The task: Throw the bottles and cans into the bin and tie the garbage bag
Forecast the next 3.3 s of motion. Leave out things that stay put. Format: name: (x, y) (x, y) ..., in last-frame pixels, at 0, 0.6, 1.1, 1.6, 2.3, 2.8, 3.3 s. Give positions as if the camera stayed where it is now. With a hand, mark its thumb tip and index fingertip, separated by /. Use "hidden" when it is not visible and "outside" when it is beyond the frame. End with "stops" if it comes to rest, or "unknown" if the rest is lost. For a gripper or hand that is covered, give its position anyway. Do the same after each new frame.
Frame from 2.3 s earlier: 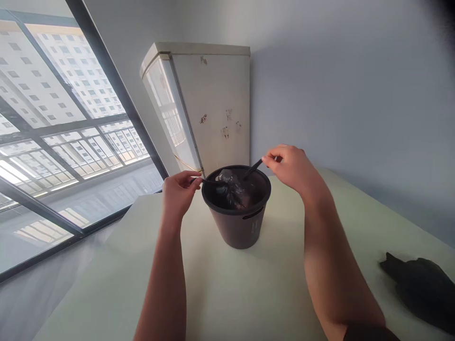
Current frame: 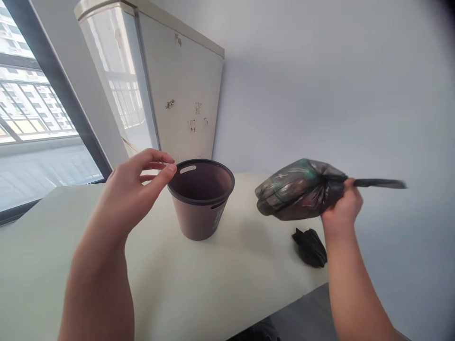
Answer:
filled black garbage bag: (302, 190) (285, 213) (301, 214) stops
empty black bin liner: (310, 247) (310, 247) (312, 282) (215, 181) (245, 171) (200, 172) (182, 175)
left hand: (178, 166)/(175, 165) (185, 177)/(182, 171) (189, 181)/(186, 176) (208, 189)/(214, 180) (120, 146)/(119, 162) (203, 196)/(198, 156) (125, 135)/(139, 158)
right hand: (344, 172)/(341, 182) (309, 204)/(310, 206) (322, 274)/(328, 276) (237, 166)/(232, 166) (268, 138)/(261, 161) (233, 150)/(236, 155) (241, 145)/(247, 139)

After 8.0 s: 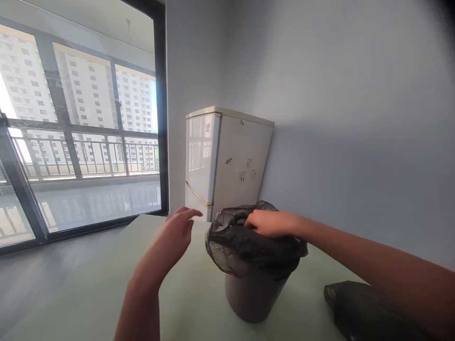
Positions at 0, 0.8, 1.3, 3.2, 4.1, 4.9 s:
brown plastic waste bin: (254, 281) (254, 281) (254, 281) (263, 260) (295, 243) (322, 240)
empty black bin liner: (255, 244) (258, 250) (258, 250) (262, 250) (296, 239) (323, 235)
left hand: (195, 218)/(203, 219) (232, 266)/(244, 246) (229, 303)/(248, 301) unknown
right hand: (253, 228)/(253, 233) (260, 221)/(266, 228) (298, 252)/(291, 233) (278, 311)/(291, 316) (265, 293)/(265, 261) (284, 281)/(289, 257)

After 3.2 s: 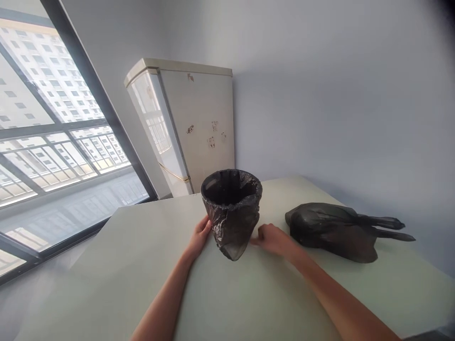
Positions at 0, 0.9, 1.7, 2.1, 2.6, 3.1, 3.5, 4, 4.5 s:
brown plastic waste bin: (232, 213) (261, 190) (285, 181) (293, 185) stops
empty black bin liner: (232, 206) (263, 187) (286, 177) (296, 178) stops
right hand: (247, 244)/(257, 244) (239, 235)/(237, 213) (256, 221)/(259, 203) (259, 219)/(262, 204) (260, 217)/(258, 212) (258, 219)/(256, 218) (258, 220)/(255, 219) (252, 220)/(256, 221) (243, 230)/(256, 229)

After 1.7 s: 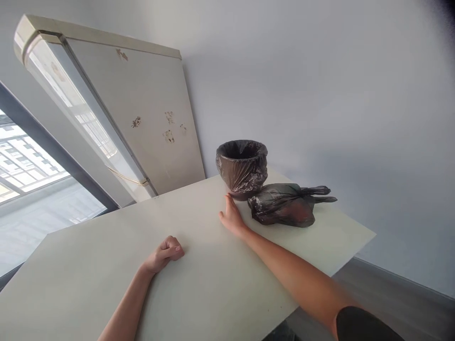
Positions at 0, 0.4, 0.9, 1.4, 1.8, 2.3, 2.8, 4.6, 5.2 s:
empty black bin liner: (242, 166) (252, 166) stops
left hand: (180, 247)/(165, 254) (179, 251)/(164, 255) (179, 257)/(164, 256) (179, 256)/(164, 257) (179, 255)/(164, 257) (179, 257)/(164, 257) (179, 258)/(164, 257) (178, 239)/(168, 246) (181, 248)/(193, 244)
right hand: (221, 214)/(223, 195) (224, 211)/(227, 195) (225, 209)/(223, 204) (224, 211)/(222, 210) (223, 212)/(221, 212) (217, 213)/(221, 214) (207, 226)/(221, 222) unknown

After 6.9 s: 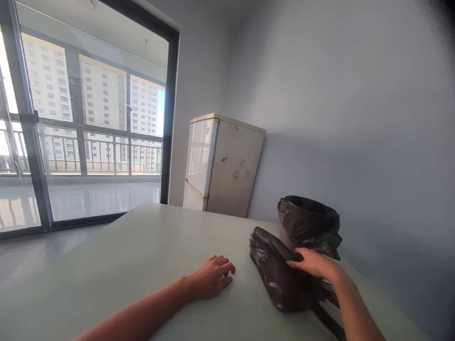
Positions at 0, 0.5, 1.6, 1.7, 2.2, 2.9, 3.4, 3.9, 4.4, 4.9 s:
filled black garbage bag: (286, 271) (224, 243) (222, 247) (221, 247) (227, 248) (227, 250) (223, 249) (224, 249) (222, 251) (225, 248)
left hand: (230, 280)/(233, 278) (219, 262)/(227, 256) (225, 262)/(226, 267) (223, 257)/(224, 264) (217, 247)/(220, 248) (218, 249)/(221, 258) (204, 235)/(206, 241) (218, 251)/(216, 249) (213, 238)/(211, 247) (225, 265)/(229, 247)
right hand: (288, 263)/(294, 260) (237, 263)/(233, 253) (237, 272)/(225, 267) (237, 267)/(226, 263) (250, 248)/(248, 249) (241, 264)/(234, 261) (259, 242)/(252, 244) (240, 260)/(235, 256) (248, 246)/(247, 254) (251, 245)/(252, 241)

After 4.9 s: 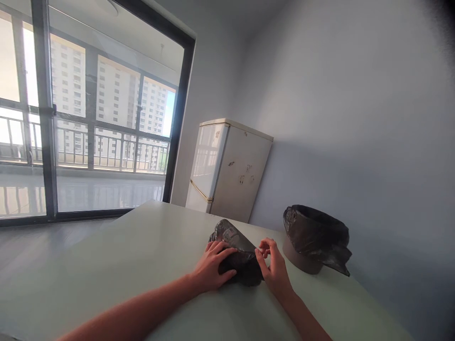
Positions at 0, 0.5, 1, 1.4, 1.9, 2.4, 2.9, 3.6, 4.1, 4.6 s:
filled black garbage bag: (235, 251) (230, 251) (235, 252) (239, 259) stops
left hand: (231, 269)/(236, 251) (222, 260)/(229, 258) (213, 256)/(224, 249) (209, 257)/(218, 246) (215, 256)/(220, 250) (212, 257)/(220, 251) (216, 260)/(220, 258) (225, 268)/(238, 262) (228, 266)/(236, 270) unknown
right hand: (259, 251)/(260, 247) (248, 264)/(241, 261) (260, 251)/(254, 253) (282, 242)/(278, 243) (253, 277)/(242, 273) (252, 255)/(249, 252) (244, 273)/(241, 274) (243, 270)/(244, 276) (246, 267)/(244, 274) (255, 257)/(256, 275)

